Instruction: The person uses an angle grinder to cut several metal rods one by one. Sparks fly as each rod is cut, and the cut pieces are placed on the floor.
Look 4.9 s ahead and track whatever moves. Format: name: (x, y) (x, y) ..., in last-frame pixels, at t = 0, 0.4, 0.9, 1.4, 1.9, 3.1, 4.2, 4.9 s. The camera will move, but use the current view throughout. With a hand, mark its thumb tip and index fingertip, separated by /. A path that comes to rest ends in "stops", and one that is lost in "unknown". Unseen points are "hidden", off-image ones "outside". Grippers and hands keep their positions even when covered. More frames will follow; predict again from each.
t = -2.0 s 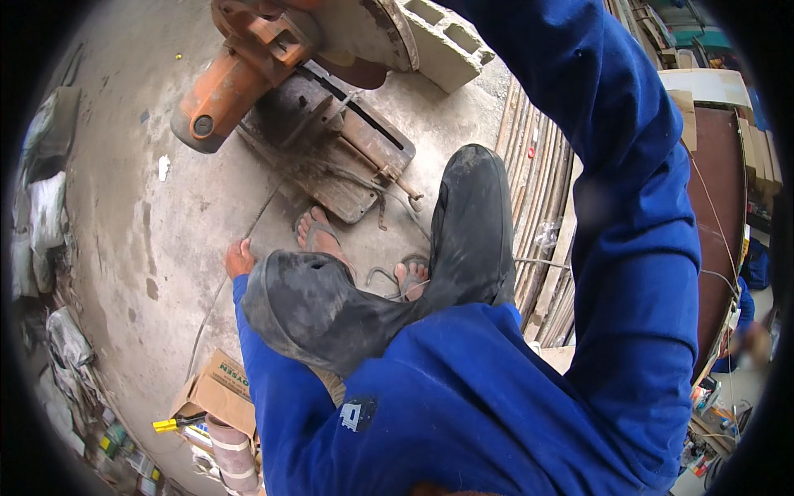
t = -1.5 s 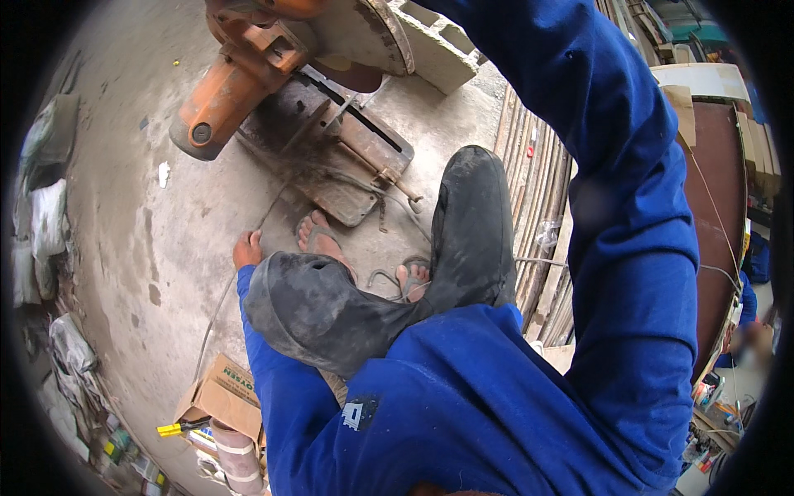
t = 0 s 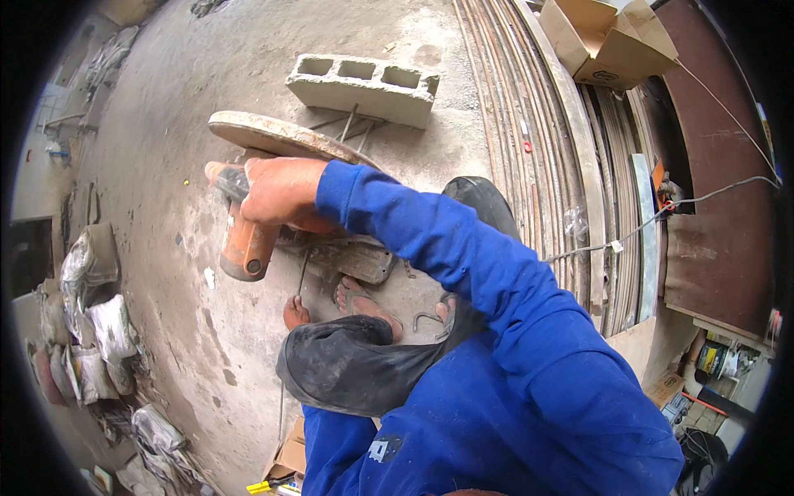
orange chop saw: (270, 223) (262, 218) (271, 216) (290, 196) (295, 204) (288, 208) (286, 202) (292, 201)
long thin metal rod: (298, 295) (297, 288) (296, 287) (294, 287) (296, 287) (297, 311) (297, 303) (295, 293)
right hand: (254, 206)/(261, 203) (257, 207)/(270, 188) (273, 206)/(279, 192) (301, 222)/(302, 189) (325, 232)/(319, 191) (343, 224)/(329, 184) (342, 228)/(332, 186) unknown

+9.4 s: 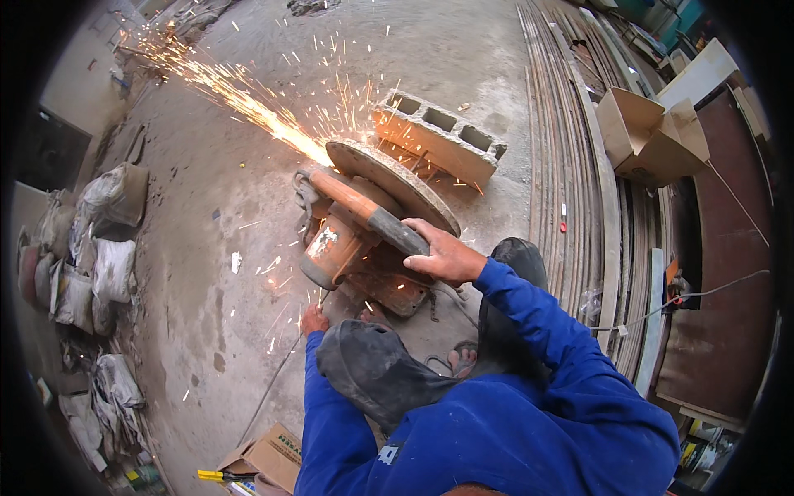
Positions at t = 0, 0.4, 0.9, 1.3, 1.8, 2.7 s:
orange chop saw: (365, 218) (365, 218) (357, 213) (341, 207) (337, 201) (353, 209)
long thin metal rod: (313, 316) (313, 314) (308, 331) (296, 348) (303, 324) (315, 301)
left hand: (319, 306)/(318, 307) (319, 306)/(318, 306) (323, 312)/(317, 310) (296, 356)/(288, 351) (302, 332)/(297, 332) (318, 303)/(314, 301)
right hand: (408, 264)/(403, 225) (409, 265)/(405, 224) (411, 259)/(407, 220) (346, 215)/(350, 198) (334, 197)/(327, 189) (357, 220)/(361, 201)

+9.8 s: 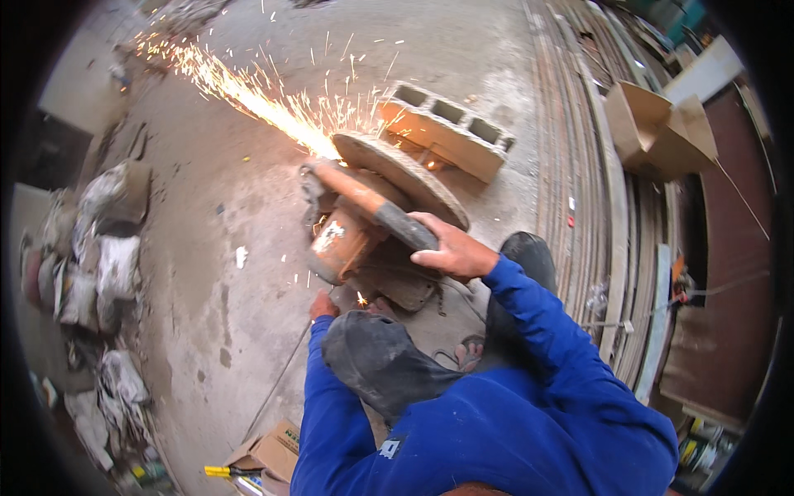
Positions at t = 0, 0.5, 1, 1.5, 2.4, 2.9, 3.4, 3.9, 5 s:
orange chop saw: (370, 212) (364, 211) (365, 211) (364, 211) (370, 214) (374, 209) (361, 204) (344, 185) (342, 184)
left hand: (330, 303)/(325, 298) (332, 303)/(327, 298) (333, 302)/(328, 298) (333, 303)/(328, 298) (331, 307)/(327, 302) (330, 304)/(326, 301) (310, 331)/(298, 321) (294, 360)/(290, 357) (295, 356)/(294, 354)
right hand: (417, 261)/(409, 216) (421, 259)/(413, 218) (421, 259)/(413, 216) (421, 259)/(412, 216) (419, 266)/(412, 222) (422, 263)/(416, 219) (385, 231)/(384, 196) (314, 171)/(320, 166) (315, 171)/(322, 165)

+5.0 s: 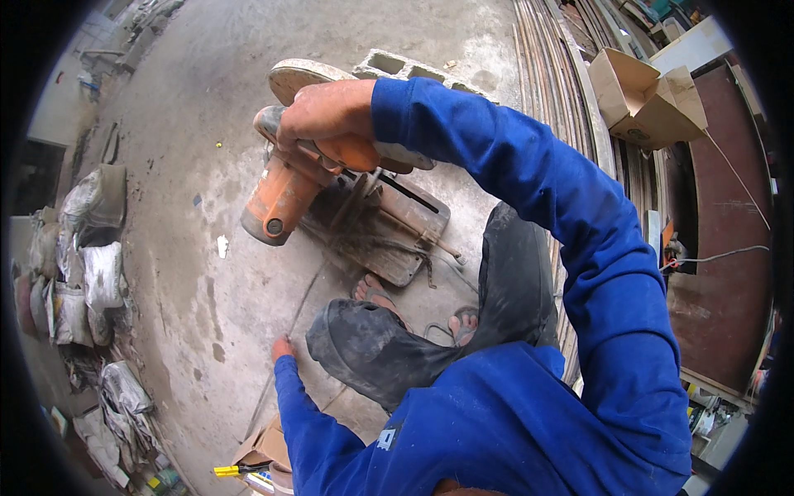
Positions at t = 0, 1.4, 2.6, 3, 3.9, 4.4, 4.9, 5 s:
orange chop saw: (316, 159) (319, 166) (333, 177) (331, 181) (325, 184) (337, 186) (353, 184) (354, 184)
long thin metal rod: (305, 300) (300, 294) (309, 280) (310, 285) (309, 288) (312, 281) stops
left hand: (287, 342)/(286, 340) (285, 317)/(284, 323) (307, 282)/(307, 288) (310, 282)/(309, 288) stops
right hand: (286, 147)/(294, 141) (298, 161)/(299, 152) (328, 171)/(330, 170) (330, 176)/(333, 168) (357, 194)/(358, 162) (373, 207)/(368, 168) (388, 223)/(378, 184) (387, 225)/(378, 184)

